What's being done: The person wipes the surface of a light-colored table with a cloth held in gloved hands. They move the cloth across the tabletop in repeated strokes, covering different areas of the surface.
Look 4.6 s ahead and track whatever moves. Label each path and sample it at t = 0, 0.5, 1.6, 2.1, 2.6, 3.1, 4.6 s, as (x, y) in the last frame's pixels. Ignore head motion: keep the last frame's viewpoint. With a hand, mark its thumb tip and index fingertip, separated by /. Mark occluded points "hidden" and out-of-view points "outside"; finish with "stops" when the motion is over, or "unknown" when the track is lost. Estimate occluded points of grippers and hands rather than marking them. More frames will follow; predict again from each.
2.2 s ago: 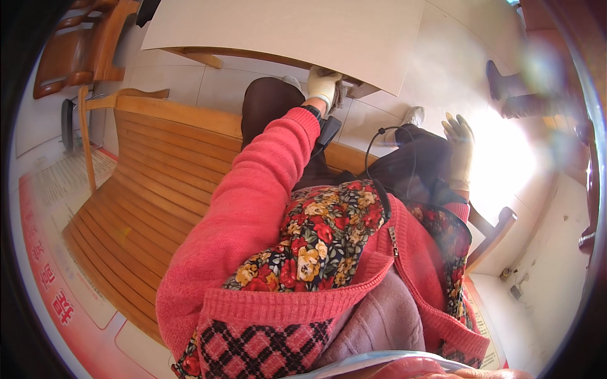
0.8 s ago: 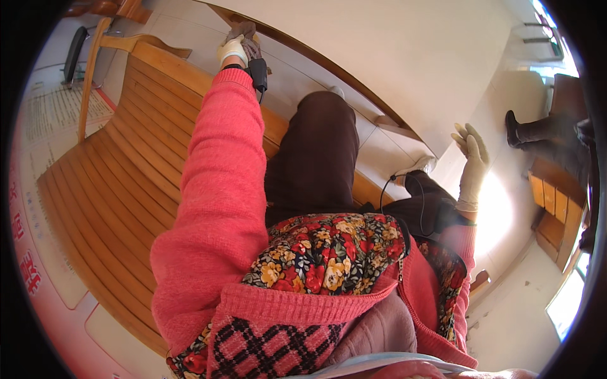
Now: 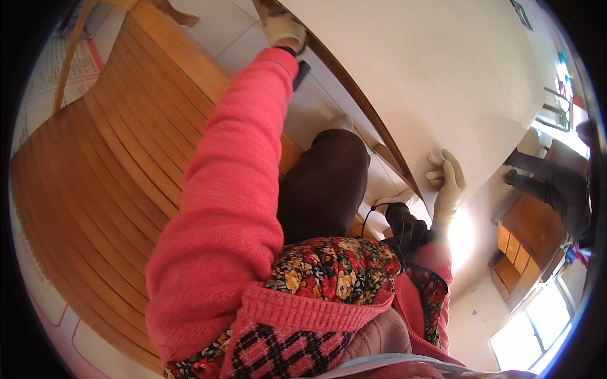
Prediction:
gray-pink cleaning cloth: (281, 16) (326, 52) (325, 52) (327, 54) (275, 15) (297, 32) (280, 19)
left hand: (300, 18)/(293, 13) (337, 53)/(327, 43) (338, 54)/(316, 48) (339, 56)/(315, 51) (279, 6)/(267, 14) (310, 34)/(287, 34) (290, 15)/(276, 17)

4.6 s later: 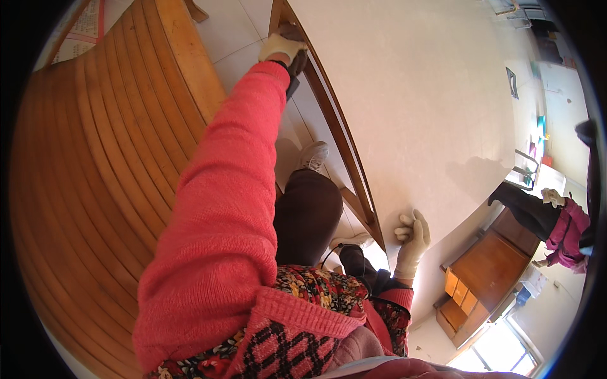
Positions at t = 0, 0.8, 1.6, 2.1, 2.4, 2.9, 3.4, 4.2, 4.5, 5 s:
gray-pink cleaning cloth: (292, 44) (304, 64) (315, 95) (302, 73) (324, 110) (271, 52) (381, 67) outside outside (430, 130)
left hand: (304, 43)/(288, 39) (308, 55)/(297, 59) (327, 89)/(309, 90) (297, 52)/(290, 67) (318, 88)/(314, 103) (254, 26)/(264, 38) (390, 95)/(380, 69) (340, 2)/outside outside (421, 144)/(425, 125)

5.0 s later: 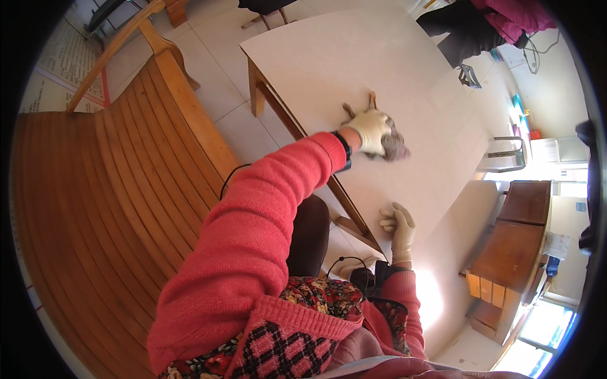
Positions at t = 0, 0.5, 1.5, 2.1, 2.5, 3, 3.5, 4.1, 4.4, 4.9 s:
gray-pink cleaning cloth: (385, 135) (303, 60) (346, 57) (350, 96) (351, 97) (352, 93) (349, 68) (338, 81) (334, 85) (344, 95)
left hand: (381, 149)/(381, 134) (311, 73)/(298, 55) (352, 69)/(343, 51) (333, 110)/(346, 92) (333, 106)/(341, 95) (356, 93)/(345, 73) (362, 15)/(367, 6) unknown

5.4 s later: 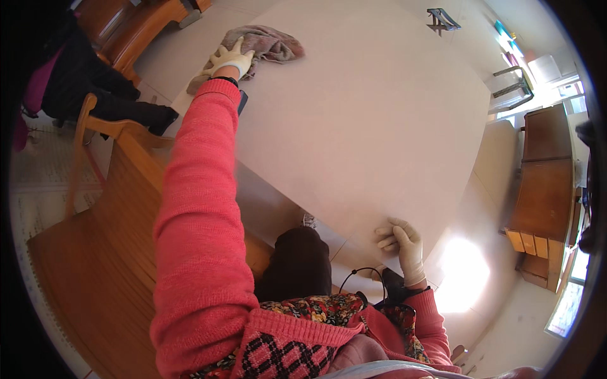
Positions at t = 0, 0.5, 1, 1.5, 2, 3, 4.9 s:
gray-pink cleaning cloth: (254, 47) (330, 47) (341, 129) (230, 69) (321, 136) (395, 191) (438, 97)
left hand: (254, 52)/(240, 38) (332, 53)/(328, 34) (332, 139)/(340, 112) (234, 80)/(221, 64) (339, 163)/(335, 132) (393, 207)/(391, 176) (445, 100)/(440, 77)
right hand: (396, 228)/(388, 220) (396, 233)/(388, 226) (399, 225)/(391, 218) (399, 224)/(390, 217) (399, 222)/(390, 212) (439, 279)/(434, 265) (431, 278)/(420, 271)

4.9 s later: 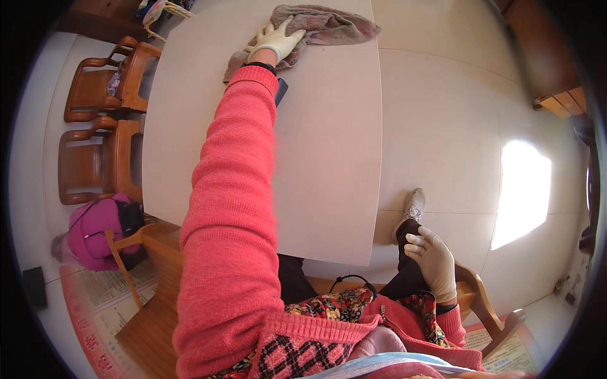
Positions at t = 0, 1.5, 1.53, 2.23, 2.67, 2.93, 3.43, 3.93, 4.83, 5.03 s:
gray-pink cleaning cloth: (303, 33) (311, 174) (312, 176) (314, 178) (314, 178) (314, 172) (286, 179) (288, 183) (277, 189) (281, 191)
left hand: (304, 32)/(287, 17) (318, 199)/(298, 167) (322, 203)/(304, 170) (296, 195)/(278, 167) (296, 206)/(262, 179) (296, 201)/(269, 176) (221, 174)/(202, 156) (287, 204)/(278, 189) (232, 167)/(220, 158) (270, 218)/(262, 197)
right hand: (435, 235)/(419, 230) (428, 216)/(412, 207) (428, 216)/(412, 207) (431, 209)/(416, 198) (432, 208)/(417, 198) (425, 213)/(413, 201) (422, 211)/(411, 201) (423, 213)/(410, 203) (435, 211)/(413, 204) (432, 210)/(411, 203)

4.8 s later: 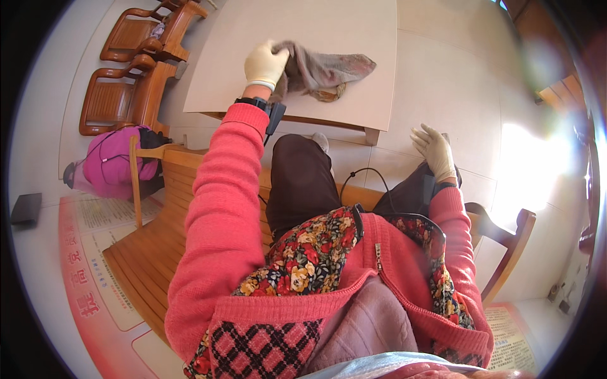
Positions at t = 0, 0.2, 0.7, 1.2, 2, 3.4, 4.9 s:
gray-pink cleaning cloth: (318, 72) (320, 74) (331, 73) (299, 73) (320, 33) (311, 69) (327, 71)
left hand: (289, 51)/(279, 48) (306, 97)/(302, 84) (362, 92)/(324, 66) (303, 88)/(278, 75) (309, 57)/(301, 46) (346, 87)/(328, 60) (347, 92)/(348, 67)
right hand: (439, 131)/(421, 125) (437, 129)/(419, 124) (431, 131)/(419, 125) (435, 130)/(420, 126) (432, 129)/(420, 127) (432, 133)/(421, 128) (440, 100)/(434, 96)

